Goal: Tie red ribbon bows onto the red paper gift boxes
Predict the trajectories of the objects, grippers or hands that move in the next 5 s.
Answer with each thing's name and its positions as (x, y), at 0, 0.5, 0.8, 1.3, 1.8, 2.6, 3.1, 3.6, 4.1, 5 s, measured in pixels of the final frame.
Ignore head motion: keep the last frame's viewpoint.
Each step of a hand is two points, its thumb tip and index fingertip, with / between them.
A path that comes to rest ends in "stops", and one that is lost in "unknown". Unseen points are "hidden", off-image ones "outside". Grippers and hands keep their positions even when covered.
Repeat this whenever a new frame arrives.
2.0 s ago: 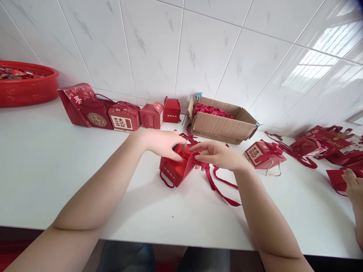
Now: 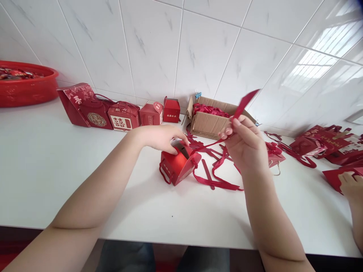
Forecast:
red satin ribbon: (211, 145) (190, 147) (190, 149) (190, 149) (184, 146) (183, 145) (177, 135) (177, 114) (170, 111) (167, 125)
left hand: (176, 153)/(186, 147) (177, 159)/(181, 158) (174, 161)/(180, 160) (172, 166)/(182, 161) (167, 149)/(176, 139) (178, 141)/(173, 144) (176, 116)/(174, 121) (148, 68)/(156, 75) (121, 45)/(140, 66) (105, 33)/(121, 45)
right hand: (232, 120)/(231, 125) (192, 143)/(195, 149) (191, 146)/(193, 150) (189, 147)/(190, 150) (186, 146)/(187, 150) (184, 146)/(186, 151) (192, 136)/(188, 142) (178, 156)/(181, 148) (177, 162)/(178, 152) (223, 161)/(226, 159)

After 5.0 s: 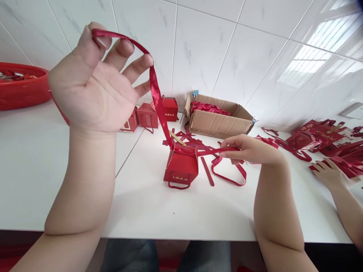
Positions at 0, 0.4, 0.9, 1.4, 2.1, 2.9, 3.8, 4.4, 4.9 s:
red satin ribbon: (164, 125) (169, 129) (172, 131) (205, 131) (206, 127) (206, 127) (205, 109) (205, 124) (200, 120)
left hand: (99, 34)/(115, 45) (126, 34)/(142, 40) (179, 27)/(181, 33) (178, 43)/(182, 46) (173, 54)/(173, 43) (198, 50)/(194, 50) (211, 68)/(200, 55) (198, 125)/(200, 125) (215, 69)/(210, 90)
right hand: (221, 158)/(224, 156) (247, 123)/(235, 125) (231, 95)/(224, 113) (221, 71)/(221, 96) (220, 70)/(220, 87) (220, 61)/(221, 77) (193, 70)/(201, 85) (198, 96)/(200, 99) (209, 101)/(195, 110)

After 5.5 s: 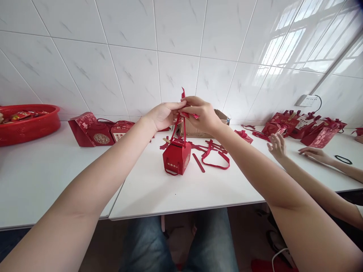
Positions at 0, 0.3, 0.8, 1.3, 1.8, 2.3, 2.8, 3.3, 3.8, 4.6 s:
red satin ribbon: (181, 119) (182, 120) (179, 135) (179, 142) (178, 146) (178, 149) (178, 150) (178, 150) (179, 150) (180, 146)
left hand: (188, 103)/(188, 106) (187, 106)/(188, 108) (160, 123)/(161, 125) (156, 139)/(158, 142) (164, 153)/(159, 159) (161, 159)/(156, 163) (159, 160)/(155, 164) (158, 159)/(152, 163) (152, 157)/(149, 161) (142, 135)/(143, 139)
right hand: (186, 113)/(179, 117) (184, 114)/(178, 118) (206, 133)/(202, 135) (205, 140)/(205, 147) (200, 155)/(205, 159) (204, 157)/(210, 161) (207, 156)/(209, 160) (213, 153)/(213, 157) (216, 151)/(215, 155) (225, 137)/(227, 143)

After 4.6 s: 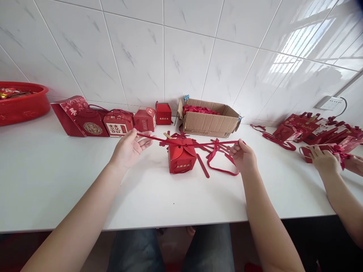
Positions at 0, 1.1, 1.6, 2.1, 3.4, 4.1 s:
red paper gift box with cord handle: (181, 156) (183, 161) (183, 160) (183, 161) (182, 165) (184, 164)
red satin ribbon: (183, 145) (185, 149) (185, 148) (184, 149) (183, 153) (184, 152)
left hand: (138, 128)/(139, 134) (178, 137)/(180, 145) (177, 148)/(173, 143) (172, 152)/(167, 154) (171, 152)/(169, 156) (153, 143)/(133, 124)
right hand: (238, 139)/(240, 147) (231, 142)/(234, 147) (231, 142)/(234, 146) (233, 141)/(235, 147) (233, 143)/(236, 149) (198, 144)/(200, 149)

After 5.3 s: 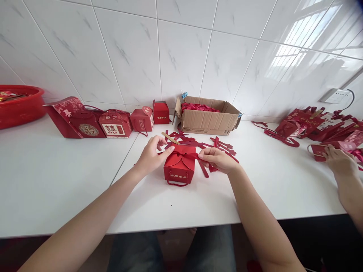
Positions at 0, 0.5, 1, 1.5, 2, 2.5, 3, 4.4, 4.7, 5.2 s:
red satin ribbon: (181, 155) (182, 155) (182, 157) (192, 153) (191, 150) (187, 150) (187, 152) (191, 141) (187, 148) (186, 150)
left hand: (174, 147)/(167, 147) (176, 151)/(161, 158) (176, 153)/(161, 159) (179, 155)/(167, 159) (188, 143)/(188, 145) (186, 142)/(185, 145) (192, 150)/(189, 149) (194, 125)/(191, 129) (186, 150)/(181, 149) (184, 155)/(179, 150)
right hand: (199, 156)/(205, 163) (201, 154)/(208, 161) (203, 156)/(209, 163) (209, 156)/(201, 147) (198, 153)/(192, 147) (189, 154)/(184, 154) (188, 155)/(186, 153) (184, 153)/(184, 163) (185, 152)/(185, 159) (185, 153)/(190, 149)

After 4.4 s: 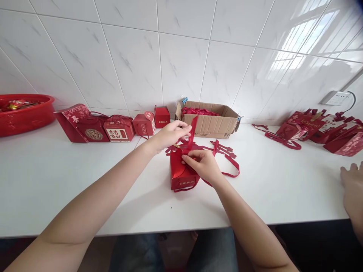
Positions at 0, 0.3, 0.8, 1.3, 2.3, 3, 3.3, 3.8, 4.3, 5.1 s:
red paper gift box with cord handle: (184, 172) (183, 172) (182, 173) (181, 173) (178, 175) stops
red satin ribbon: (189, 145) (186, 151) (185, 153) (182, 157) (183, 157) (181, 163) (183, 163) (180, 164) (179, 163) (185, 167)
left hand: (192, 130)/(189, 133) (184, 153)/(180, 152) (183, 158)/(178, 153) (183, 157)/(178, 152) (180, 161)/(181, 160) (175, 158)/(181, 159) (176, 159)/(182, 160) (175, 159)/(178, 162) (173, 157)/(175, 159) (172, 159)/(177, 153)
right hand: (183, 157)/(183, 166) (184, 155)/(185, 162) (184, 156)/(189, 153) (181, 161)/(182, 161) (182, 158)/(179, 160) (193, 161)/(196, 158) (199, 159)/(197, 158) (194, 159)/(179, 162) (195, 160)/(179, 160) (193, 161)/(178, 166)

